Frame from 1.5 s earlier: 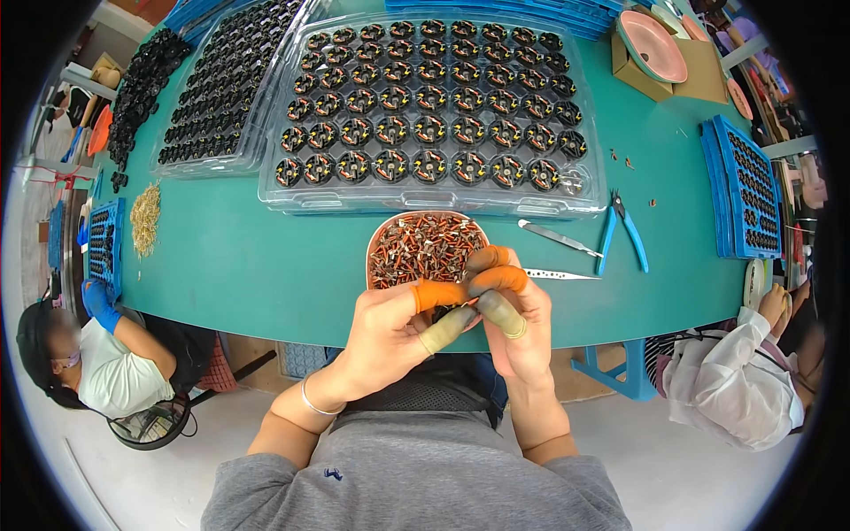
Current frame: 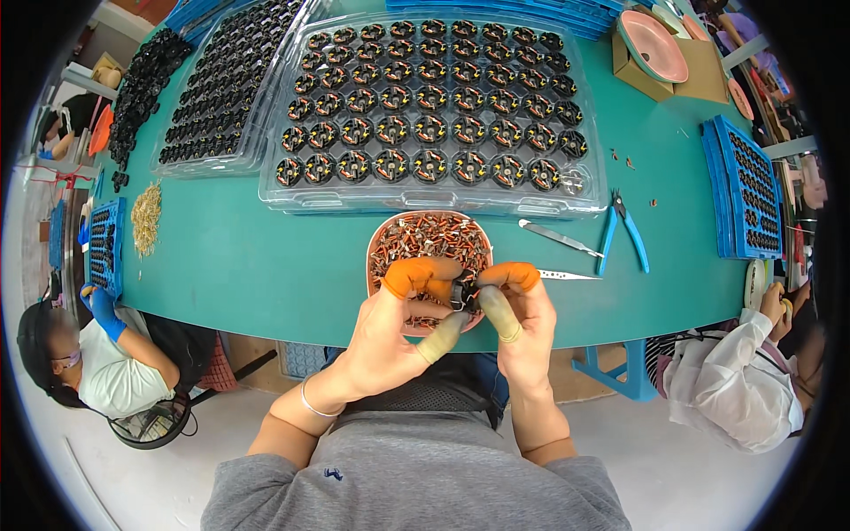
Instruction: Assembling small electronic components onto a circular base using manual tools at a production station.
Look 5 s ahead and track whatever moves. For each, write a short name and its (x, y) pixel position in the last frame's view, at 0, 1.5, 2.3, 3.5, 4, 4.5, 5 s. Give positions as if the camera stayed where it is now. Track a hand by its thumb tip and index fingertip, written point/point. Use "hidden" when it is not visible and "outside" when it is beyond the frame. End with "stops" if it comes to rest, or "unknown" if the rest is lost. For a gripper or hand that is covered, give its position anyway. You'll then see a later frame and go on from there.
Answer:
round black base with components: (462, 295) (442, 284) (450, 292) (450, 287) (449, 285) (450, 288) (457, 285)
left hand: (462, 326)/(443, 266) (441, 297)/(426, 254) (445, 310)/(443, 263) (443, 312)/(440, 267) (449, 301)/(439, 264) (452, 302)/(436, 261) (446, 304)/(445, 262)
right hand: (480, 296)/(483, 275) (467, 300)/(480, 288) (466, 320)/(480, 295) (461, 308)/(484, 276) (458, 307)/(479, 274) (461, 309)/(480, 279) (456, 306)/(489, 278)

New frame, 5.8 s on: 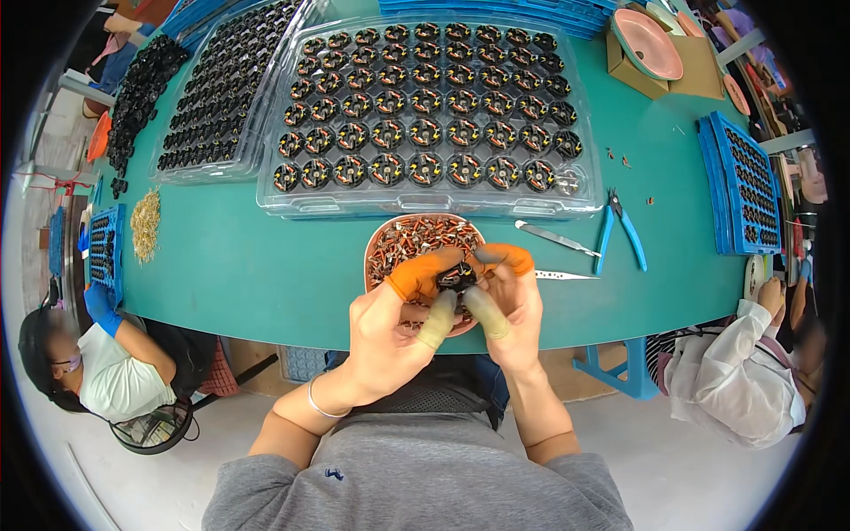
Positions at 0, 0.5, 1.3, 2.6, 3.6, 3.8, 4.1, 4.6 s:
round black base with components: (456, 277) (528, 246) (579, 180) (571, 179) stops
round black base with components: (567, 143) (567, 143) hidden (403, 293) (436, 319) (439, 318) stops
left hand: (453, 301)/(444, 257) (495, 280)/(518, 230) (554, 171)/(568, 151) (408, 291)/(413, 271) (441, 309)/(443, 296) (443, 315)/(442, 301) stops
right hand: (463, 297)/(489, 248) (512, 263)/(555, 231) (531, 282)/(553, 246) (461, 292)/(454, 276) (455, 316)/(457, 276) (460, 310)/(466, 274) (461, 315)/(466, 292) (460, 309)/(465, 286)

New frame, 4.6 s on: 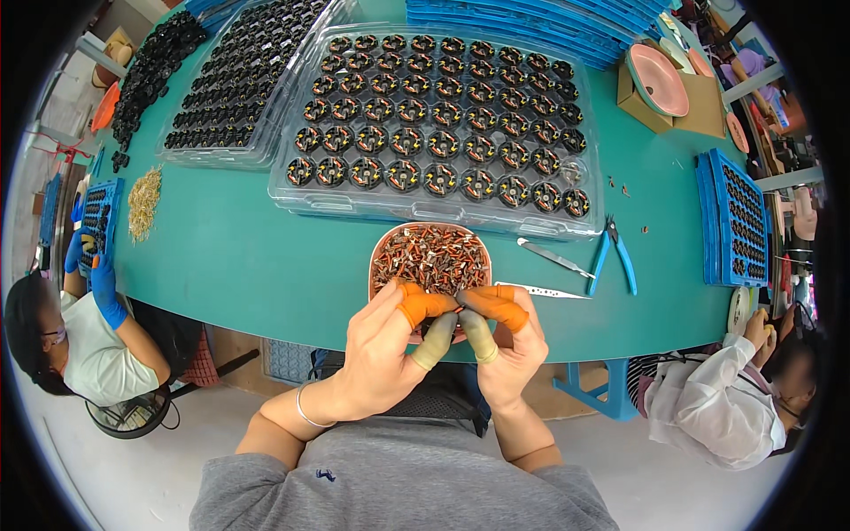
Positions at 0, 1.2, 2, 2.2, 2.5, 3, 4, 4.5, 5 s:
round black base with components: (445, 323) (451, 302) (443, 299) (442, 300) (445, 303) (449, 301) stops
left hand: (450, 322)/(446, 303) (445, 327)/(445, 281) (439, 315)/(427, 268) (444, 319)/(433, 272) (448, 325)/(432, 281) (444, 319)/(441, 272) (443, 314)/(439, 276) stops
right hand: (461, 317)/(468, 296) (464, 315)/(471, 297) (460, 313)/(476, 303) (460, 317)/(474, 307) (469, 314)/(480, 306) (463, 323)/(474, 305) (463, 317)/(483, 285) (463, 311)/(480, 278) (462, 312)/(478, 279)

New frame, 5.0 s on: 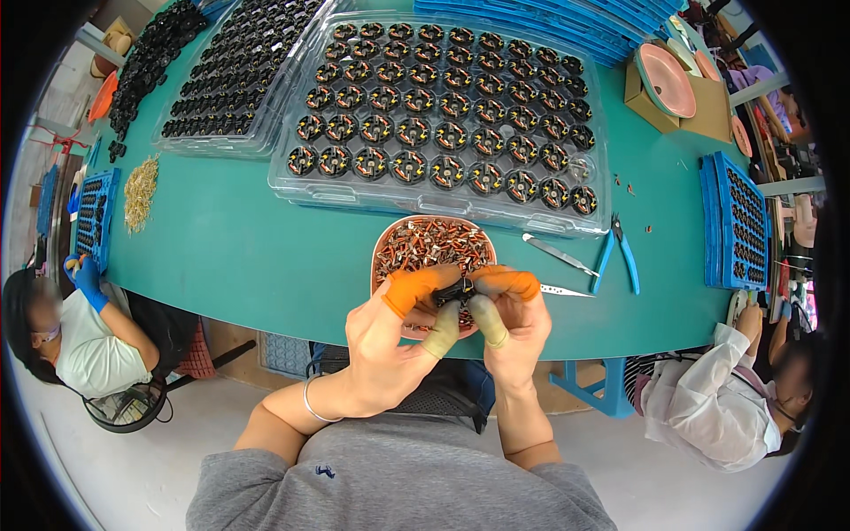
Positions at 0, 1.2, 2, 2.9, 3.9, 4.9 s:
round black base with components: (454, 291) (456, 282) (454, 278) (454, 293) (461, 324) (461, 341)
perforated metal tweezers: (551, 289) (551, 289) (551, 289) (551, 289) (579, 298) (562, 382)
left hand: (455, 309)/(438, 270) (439, 307)/(434, 271) (443, 303)/(437, 257) (452, 310)/(439, 262) (466, 328)/(484, 309) (466, 352)/(483, 327)
right hand: (467, 307)/(483, 275) (466, 301)/(483, 276) (468, 300)/(482, 270) (477, 312)/(481, 277) (552, 302)/(565, 282) (501, 391)/(510, 373)

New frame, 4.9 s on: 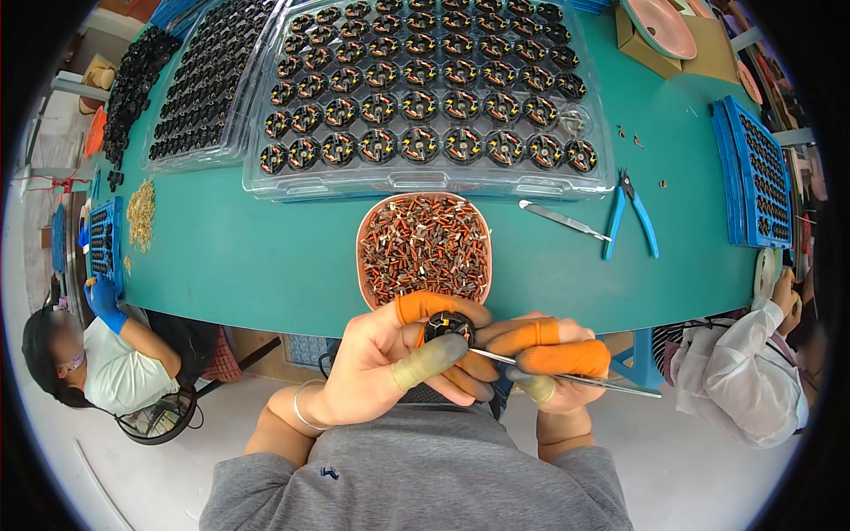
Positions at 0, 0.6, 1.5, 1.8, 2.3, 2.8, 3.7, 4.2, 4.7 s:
round black base with components: (449, 329) (445, 325) (438, 319) (442, 313) (436, 313) (364, 257) (433, 305) (436, 315) (443, 315)
perforated metal tweezers: (564, 373) (557, 371) (542, 383) (549, 375) (557, 350) (561, 247) stops
left hand: (453, 342)/(475, 311) (454, 339)/(473, 313) (451, 333)/(469, 308) (455, 326)/(471, 298) (453, 324)/(465, 293) (360, 270)/(370, 216) (431, 304)/(437, 273) (434, 303)/(443, 286) (441, 315)/(440, 293)
right hand: (499, 382)/(507, 362) (501, 370)/(512, 348) (473, 376)/(491, 359) (477, 363)/(496, 346) (504, 334)/(519, 324) (580, 267)/(581, 236) (468, 298)/(472, 275) (460, 310)/(467, 288) (455, 301)/(467, 281)

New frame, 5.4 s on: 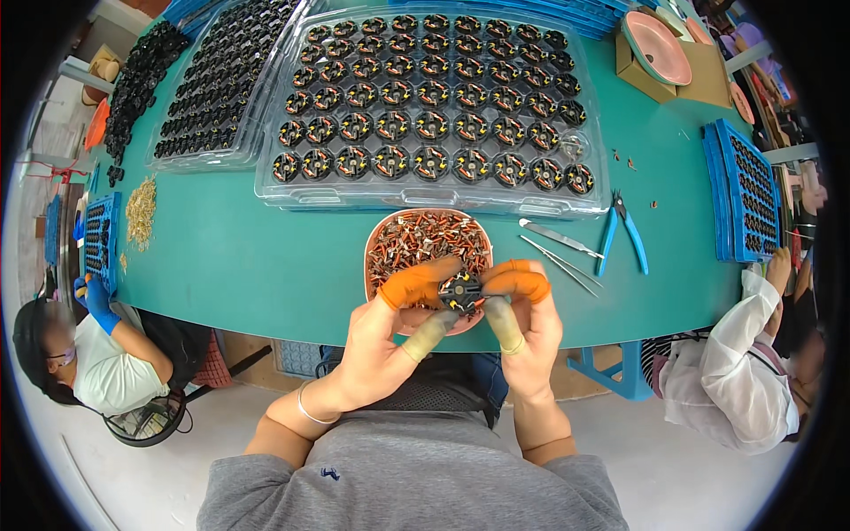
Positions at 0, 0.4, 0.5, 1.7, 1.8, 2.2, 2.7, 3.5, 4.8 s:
round black base with components: (461, 292) (452, 288) (454, 292) (441, 293) (441, 293) (446, 294) (450, 302) (447, 292) (446, 287)
small copper coil: (479, 303) (465, 306) (465, 304) (451, 312) (452, 311) (457, 316) (463, 323) hidden hidden
right hand: (481, 304)/(489, 288) (470, 309)/(482, 296) (472, 306)/(485, 293) (458, 318)/(476, 300) (460, 314)/(477, 299) (459, 310)/(485, 295) (460, 320)/(480, 305) (462, 309)/(483, 282) (459, 316)/(470, 296)

